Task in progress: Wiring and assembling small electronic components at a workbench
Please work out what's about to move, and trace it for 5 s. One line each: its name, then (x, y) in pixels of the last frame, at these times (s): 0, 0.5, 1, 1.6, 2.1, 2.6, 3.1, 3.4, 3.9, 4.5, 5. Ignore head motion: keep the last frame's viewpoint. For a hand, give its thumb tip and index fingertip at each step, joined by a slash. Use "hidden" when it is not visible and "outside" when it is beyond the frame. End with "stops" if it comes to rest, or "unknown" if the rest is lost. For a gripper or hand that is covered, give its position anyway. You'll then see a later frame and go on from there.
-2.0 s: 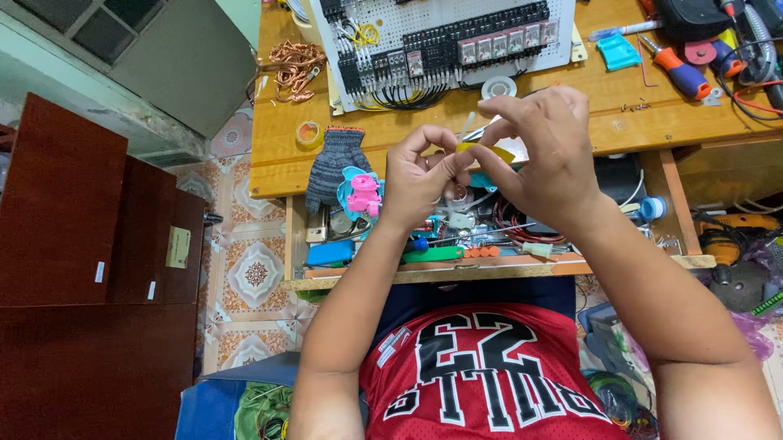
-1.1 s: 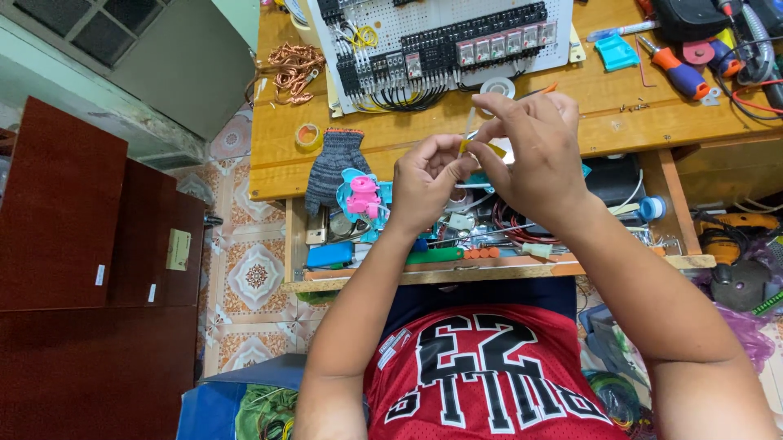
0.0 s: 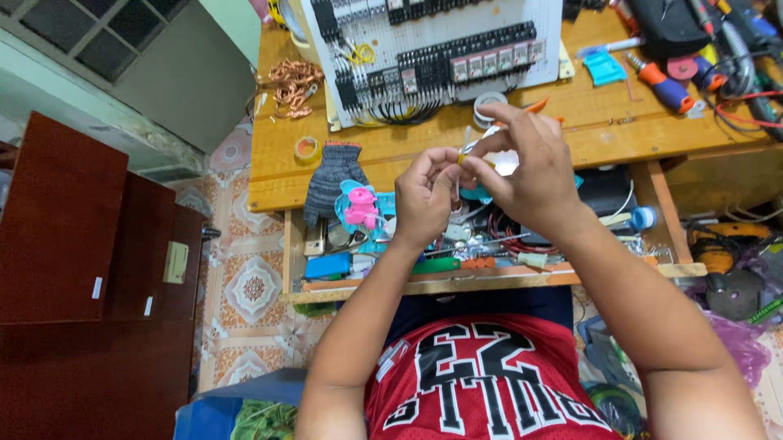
thin translucent white plastic stick: (461, 160) (463, 172) (465, 178) (467, 180) (466, 180) (469, 184) (472, 181) (469, 188) (470, 186) (458, 177) (441, 170)
strip of yellow tape: (461, 159) (463, 171) (468, 177) (469, 174) (466, 180) (470, 182) (473, 178) (466, 183) (471, 185) (461, 175) (444, 171)
left hand: (459, 165)/(463, 158) (470, 175)/(459, 169) (471, 179)/(465, 172) (464, 176)/(467, 170) (474, 188)/(464, 172) (470, 185)/(466, 177) (469, 182)/(468, 168) (478, 190)/(466, 174) (477, 189)/(469, 174) (454, 175)/(447, 158) (444, 171)/(442, 166)
right hand: (467, 155)/(478, 108) (473, 170)/(476, 121) (481, 176)/(483, 126) (479, 176)/(492, 123) (479, 181)/(486, 122) (483, 184)/(488, 130) (483, 178)/(491, 128) (478, 179)/(488, 128) (484, 189)/(486, 127) (464, 192)/(479, 151) (453, 194)/(449, 192)

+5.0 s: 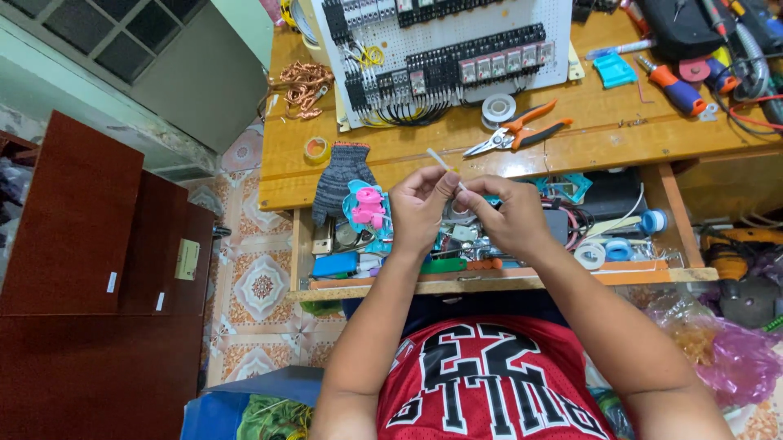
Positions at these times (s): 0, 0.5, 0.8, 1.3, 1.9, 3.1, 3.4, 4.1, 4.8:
thin translucent white plastic stick: (448, 170) (440, 174) (450, 175) (443, 184) (445, 219) (444, 227) (431, 223) (420, 221) (411, 222)
strip of yellow tape: (450, 171) (438, 172) (450, 174) (443, 184) hidden hidden (434, 223) (424, 223) (414, 222)
white cable tie: hidden hidden hidden hidden (470, 269) (418, 238) hidden hidden hidden
left hand: (450, 171)/(449, 166) (444, 170)/(453, 177) (448, 175)/(461, 177) (456, 185)/(454, 183) (457, 226)/(449, 220) (407, 234)/(401, 207) (397, 231)/(390, 201) (398, 228)/(391, 202) (396, 224)/(391, 203)
right hand: (459, 193)/(455, 192) (460, 193)/(454, 186) (463, 199)/(455, 196) (461, 204)/(457, 199) (452, 236)/(445, 230) (436, 227)/(428, 221) (416, 220)/(412, 213) (404, 218)/(408, 211) (396, 217)/(398, 212)

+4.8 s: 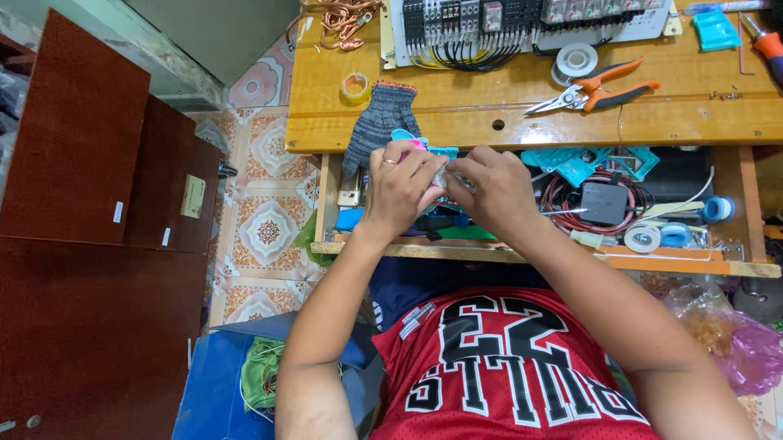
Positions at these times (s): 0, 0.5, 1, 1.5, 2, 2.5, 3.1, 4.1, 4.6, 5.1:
thin translucent white plastic stick: (462, 182) (460, 180) (461, 176) (466, 181) (469, 188) (476, 191) hidden (464, 181) stops

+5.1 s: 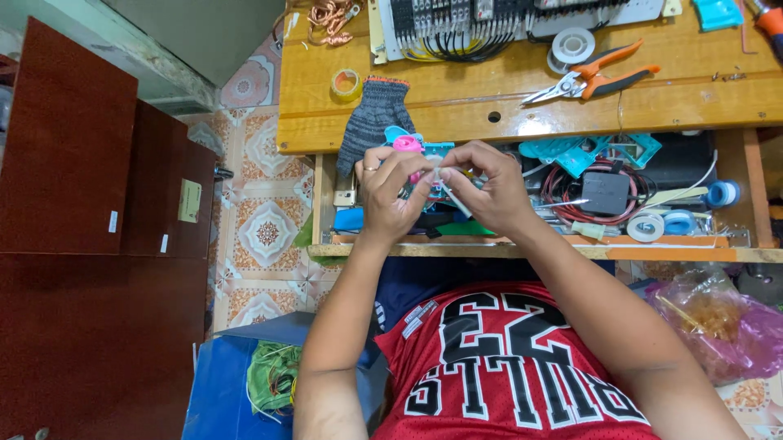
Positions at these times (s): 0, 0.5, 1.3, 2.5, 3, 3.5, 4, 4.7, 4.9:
small white plastic gear: (436, 175) (435, 169) (429, 169) (428, 173) (424, 172) (423, 176) stops
left hand: (436, 175)/(435, 167) (436, 175)/(436, 170) (433, 181)/(427, 155) (430, 183)/(422, 162) (430, 183)/(418, 154) (427, 186)/(420, 156) (425, 189)/(418, 157) stops
right hand: (441, 172)/(441, 164) (443, 174)/(439, 168) (437, 165)/(438, 165) (437, 172)/(434, 177) (434, 171)/(432, 167) (430, 174)/(429, 167) (426, 180)/(427, 170) stops

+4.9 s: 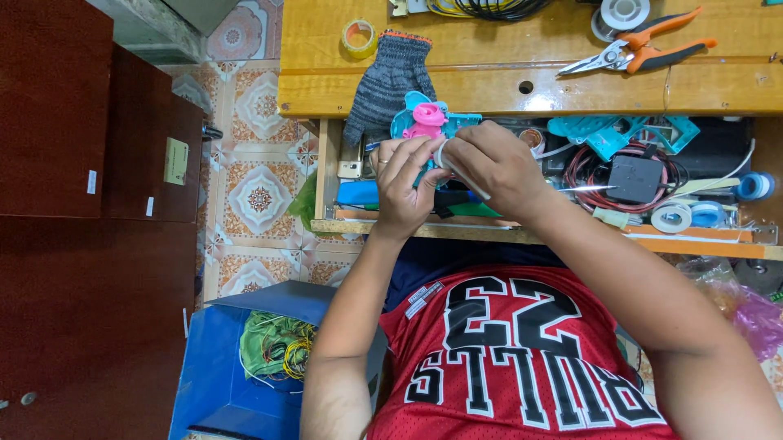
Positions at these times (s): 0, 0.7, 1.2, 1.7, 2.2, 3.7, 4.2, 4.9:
thin translucent white plastic stick: hidden hidden hidden hidden (483, 151) (543, 170) (551, 166) (568, 163)
small white plastic gear: (444, 154) (448, 153) (447, 155) (444, 158) (468, 154) hidden hidden hidden
white cable tie: (471, 182) (479, 175) (467, 185) (464, 189) (505, 209) (525, 234) (519, 231) (535, 238)
orange-handled snips: (629, 53) (629, 53) (629, 53) (629, 53) (629, 53) (644, 61) (665, 128) (595, 177)
left hand: (449, 168)/(442, 135) (453, 169)/(445, 135) (452, 170)/(446, 136) (449, 169)/(445, 136) (465, 175)/(457, 154) (545, 162)/(547, 143) (563, 145)/(561, 132) (579, 143)/(576, 133)
right hand: (445, 157)/(445, 148) (455, 154)/(451, 147) (449, 150)/(450, 144) (446, 158)/(446, 153) (485, 153)/(489, 144) (651, 92)/(657, 31) (690, 139)/(636, 123) (570, 206)/(562, 173)

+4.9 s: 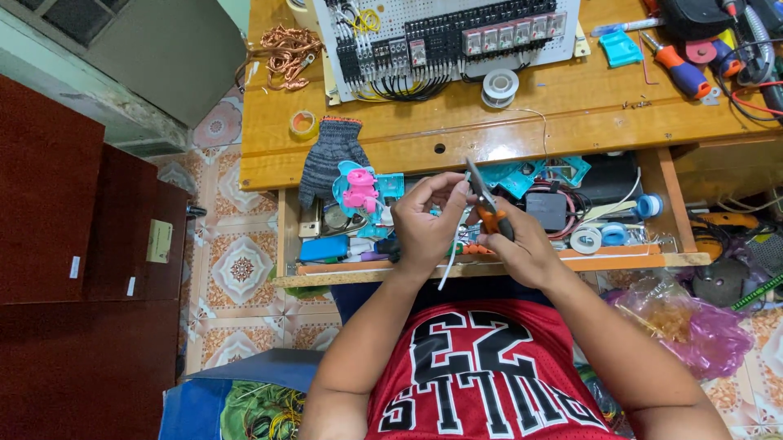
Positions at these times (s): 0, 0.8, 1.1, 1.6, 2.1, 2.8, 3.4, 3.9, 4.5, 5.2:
left hand: (467, 183)/(463, 176) (474, 188)/(466, 174) (477, 189)/(467, 177) (475, 188)/(466, 180) (477, 189)/(470, 184) (470, 189)/(464, 183) (466, 191)/(460, 187) (466, 190)/(460, 181) (476, 195)/(469, 188) (478, 198)/(473, 193)
right hand: (478, 234)/(469, 208) (486, 230)/(479, 193) (474, 233)/(468, 185) (471, 235)/(473, 183) (473, 238)/(477, 182) (473, 247)/(465, 191) (477, 239)/(457, 211) (472, 249)/(455, 212) (478, 239)/(475, 182) (478, 245)/(477, 193)

